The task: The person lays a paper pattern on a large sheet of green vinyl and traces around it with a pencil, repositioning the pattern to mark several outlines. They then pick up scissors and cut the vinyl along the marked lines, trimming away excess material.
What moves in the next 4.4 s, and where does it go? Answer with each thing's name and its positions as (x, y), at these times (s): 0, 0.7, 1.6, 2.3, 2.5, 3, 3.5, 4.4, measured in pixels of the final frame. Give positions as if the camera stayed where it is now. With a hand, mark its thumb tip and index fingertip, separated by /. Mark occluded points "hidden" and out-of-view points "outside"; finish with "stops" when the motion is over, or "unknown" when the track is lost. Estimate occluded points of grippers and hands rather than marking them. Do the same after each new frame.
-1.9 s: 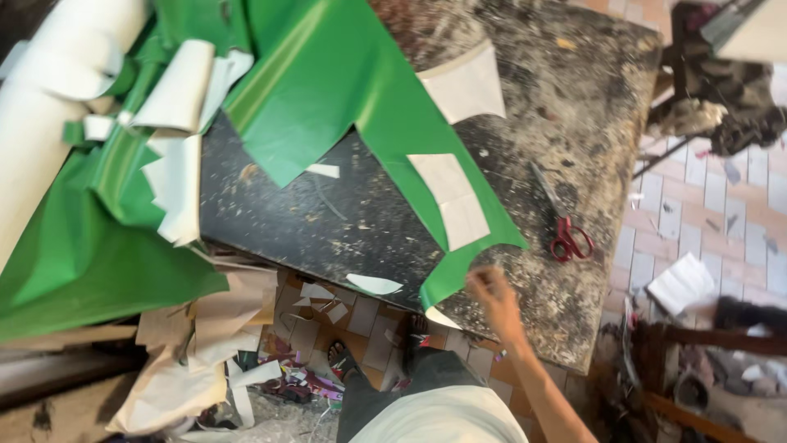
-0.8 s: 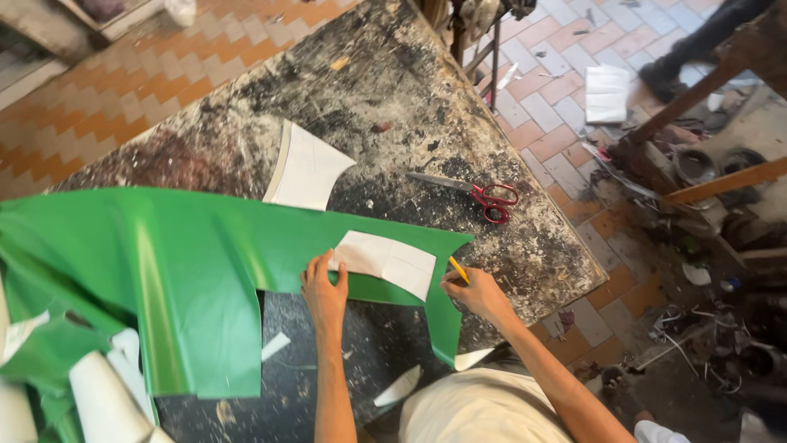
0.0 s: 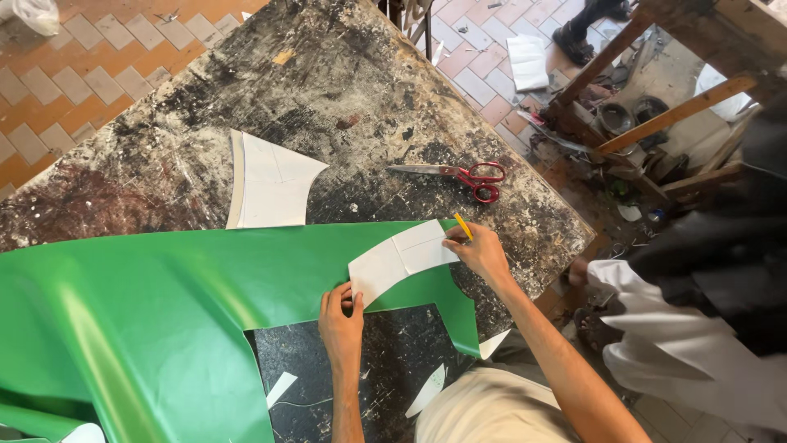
curved white paper pattern with yellow back: (400, 258) (405, 271) (399, 282) (394, 286) (393, 286) (394, 283) (394, 283) (387, 302)
yellow pencil: (464, 228) (461, 293) (467, 246) (468, 251) (469, 250) (471, 248) (472, 244) (479, 227)
left hand: (359, 294)/(349, 285) (393, 266)/(388, 254) (362, 300)/(340, 283) (347, 302)/(336, 287) (345, 302)/(337, 288) (346, 299)/(337, 287) (349, 299)/(342, 286) (417, 293)/(384, 274)
right hand: (446, 244)/(451, 235) (447, 317)/(446, 301) (442, 261)/(454, 250) (444, 264)/(452, 256) (444, 264)/(453, 256) (445, 259)/(451, 252) (446, 259)/(454, 254) (463, 231)/(465, 229)

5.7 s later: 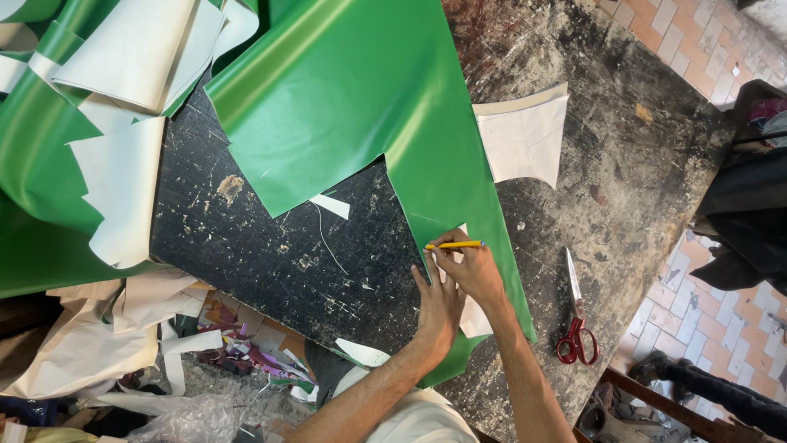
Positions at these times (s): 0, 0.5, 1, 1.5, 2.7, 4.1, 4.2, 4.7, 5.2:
curved white paper pattern with yellow back: (467, 293) (466, 288) (468, 281) (469, 282) (465, 279) (461, 274) stops
yellow pencil: (455, 245) (476, 234) (494, 223) (496, 219) (500, 244) (496, 257) (497, 264) (510, 289) (521, 306)
left hand: (445, 310)/(454, 268) (448, 308)/(466, 262) (448, 297)/(465, 257) (442, 288)/(469, 244) (444, 291)/(459, 235) (447, 292)/(462, 250) (444, 291)/(461, 253) (439, 298)/(470, 273) (449, 313)/(493, 295)
right hand: (436, 252)/(441, 243) (452, 239)/(458, 230) (472, 225)/(476, 219) (475, 222)/(481, 217) (479, 241)/(485, 237) (479, 260)/(482, 250) (480, 266)/(485, 257) (493, 291)/(497, 282) (504, 307)/(504, 296)

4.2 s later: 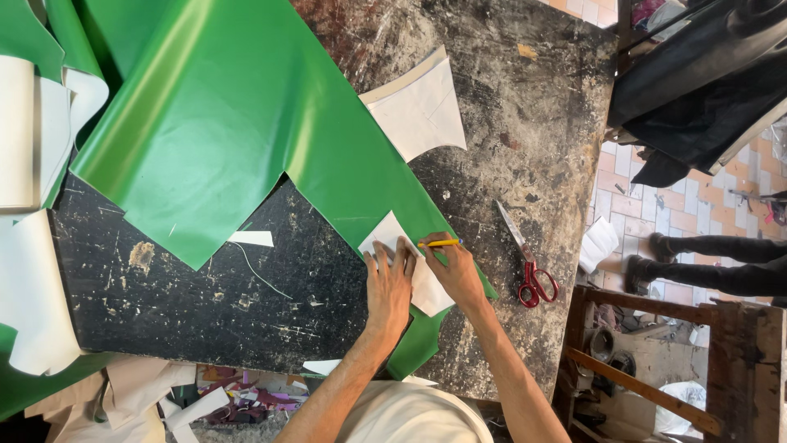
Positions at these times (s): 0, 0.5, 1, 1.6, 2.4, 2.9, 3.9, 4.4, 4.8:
curved white paper pattern with yellow back: (411, 265) (406, 264) (406, 264) (405, 263) (409, 273) (413, 276) (421, 275) (435, 277) (437, 279)
yellow pencil: (440, 244) (460, 264) (475, 276) (499, 291) (509, 317) (510, 316) (474, 346) (416, 287) (409, 271)
left hand: (402, 286)/(404, 245) (400, 294)/(421, 261) (412, 306)/(447, 275) (414, 289)/(458, 273) (428, 276)/(471, 288) (422, 283)/(478, 291) (437, 281)/(480, 283) (425, 254)/(452, 276) (426, 254)/(448, 264)
right hand: (425, 251)/(427, 242) (445, 271)/(446, 261) (460, 282)/(458, 272) (483, 297)/(483, 287) (491, 307)/(503, 304) (494, 305)/(501, 301) (453, 337)/(460, 329) (397, 284)/(398, 272) (390, 268)/(392, 253)

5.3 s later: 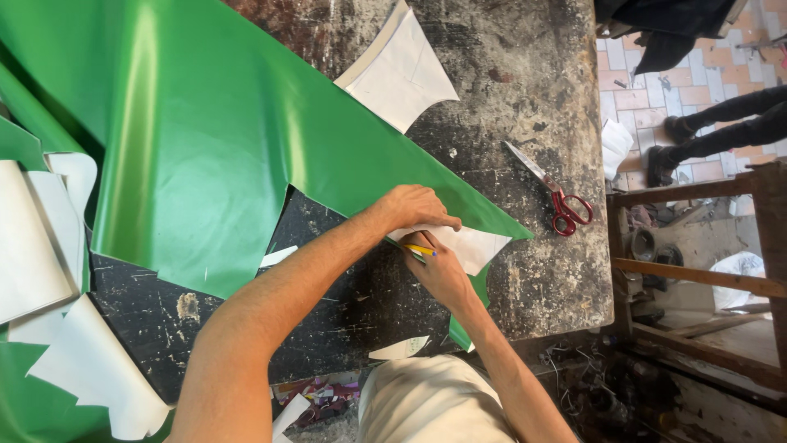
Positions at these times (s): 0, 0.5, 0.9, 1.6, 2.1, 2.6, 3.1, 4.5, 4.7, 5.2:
curved white paper pattern with yellow back: (453, 241) (449, 241) (446, 239) (438, 233) (422, 229) (332, 210) outside (321, 399) (306, 362) (392, 334)
yellow pencil: (418, 250) (480, 276) (499, 279) (517, 264) (524, 281) (531, 262) (423, 347) (440, 266) (436, 281) (502, 229)
left hand: (430, 218)/(457, 226) (425, 224)/(439, 237) (422, 224)/(435, 235) (453, 276)/(442, 226) (428, 263)/(422, 224) (293, 243)/(293, 260) outside (307, 425)/(308, 402) (303, 417)/(296, 396) (380, 395)/(374, 366)
right hand: (408, 257)/(404, 245) (467, 281)/(465, 272) (484, 285)/(484, 275) (518, 287)/(513, 289) (526, 300)/(516, 303) (534, 280)/(528, 285) (452, 347)/(445, 343) (439, 291)/(435, 298) (444, 288)/(451, 296) (501, 243)/(495, 257)

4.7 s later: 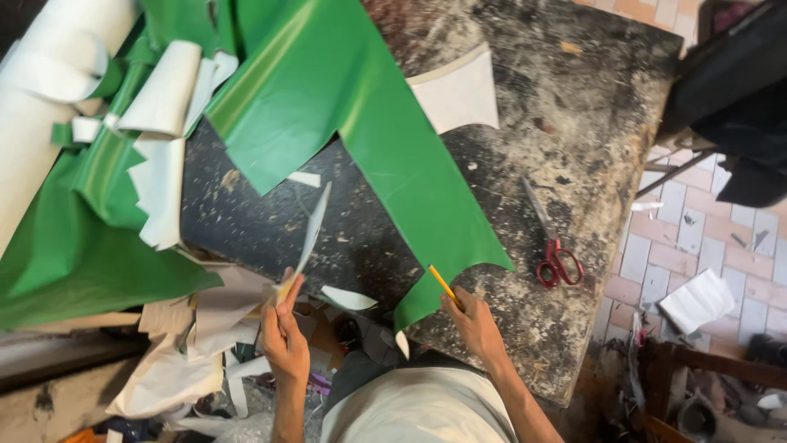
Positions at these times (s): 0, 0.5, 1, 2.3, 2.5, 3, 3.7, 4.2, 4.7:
curved white paper pattern with yellow back: (309, 240) (380, 273) (398, 192) (417, 153) (417, 153) (417, 153) (402, 148) (399, 148) (431, 163)
yellow pencil: (445, 285) (528, 275) (528, 284) (515, 270) (522, 280) (513, 276) (471, 223) (461, 264) (474, 225)
large green vinyl sheet: (301, 84) (301, 84) (301, 84) (323, 82) (322, 87) (311, 88) (321, 107) stops
left hand: (285, 306)/(290, 290) (348, 339)/(356, 310) (362, 251)/(369, 230) (311, 191)/(308, 186) (306, 200)/(302, 197) (327, 193)/(322, 186) (357, 142)/(358, 134) (419, 174)/(427, 176) (421, 175)/(430, 149)
right hand: (448, 294)/(453, 308) (521, 286)/(511, 298) (525, 295)/(515, 304) (504, 274)/(515, 281) (509, 285)/(515, 293) (497, 277)/(507, 285) (447, 224)/(447, 231) (435, 260)/(432, 262) (458, 224)/(457, 234)

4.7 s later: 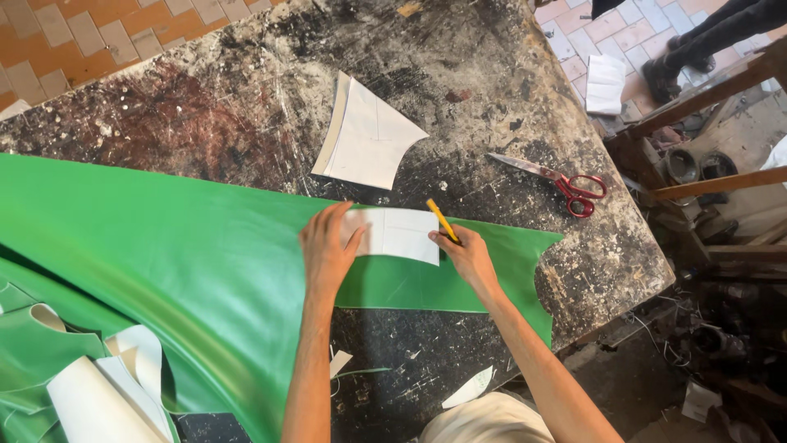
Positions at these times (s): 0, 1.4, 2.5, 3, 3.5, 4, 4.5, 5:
curved white paper pattern with yellow back: (384, 234) (364, 244) (353, 247) (333, 258) (342, 269) (339, 267) (330, 270) (328, 264)
yellow pencil: (443, 221) (422, 233) (430, 230) (390, 197) (317, 241) (311, 253) (323, 225) (333, 204)
left hand: (365, 231)/(350, 205) (322, 262)/(310, 242) (341, 269)/(327, 255) (380, 260)/(348, 246) (387, 265)/(359, 251) (394, 266)/(358, 248) (385, 264)/(353, 250) (381, 264)/(349, 249)
right hand: (433, 235)/(437, 241) (416, 245)/(427, 242) (419, 246)/(433, 244) (399, 216)/(397, 217) (308, 257)/(309, 248) (303, 270)/(303, 262) (317, 242)/(316, 235) (328, 219)/(326, 212)

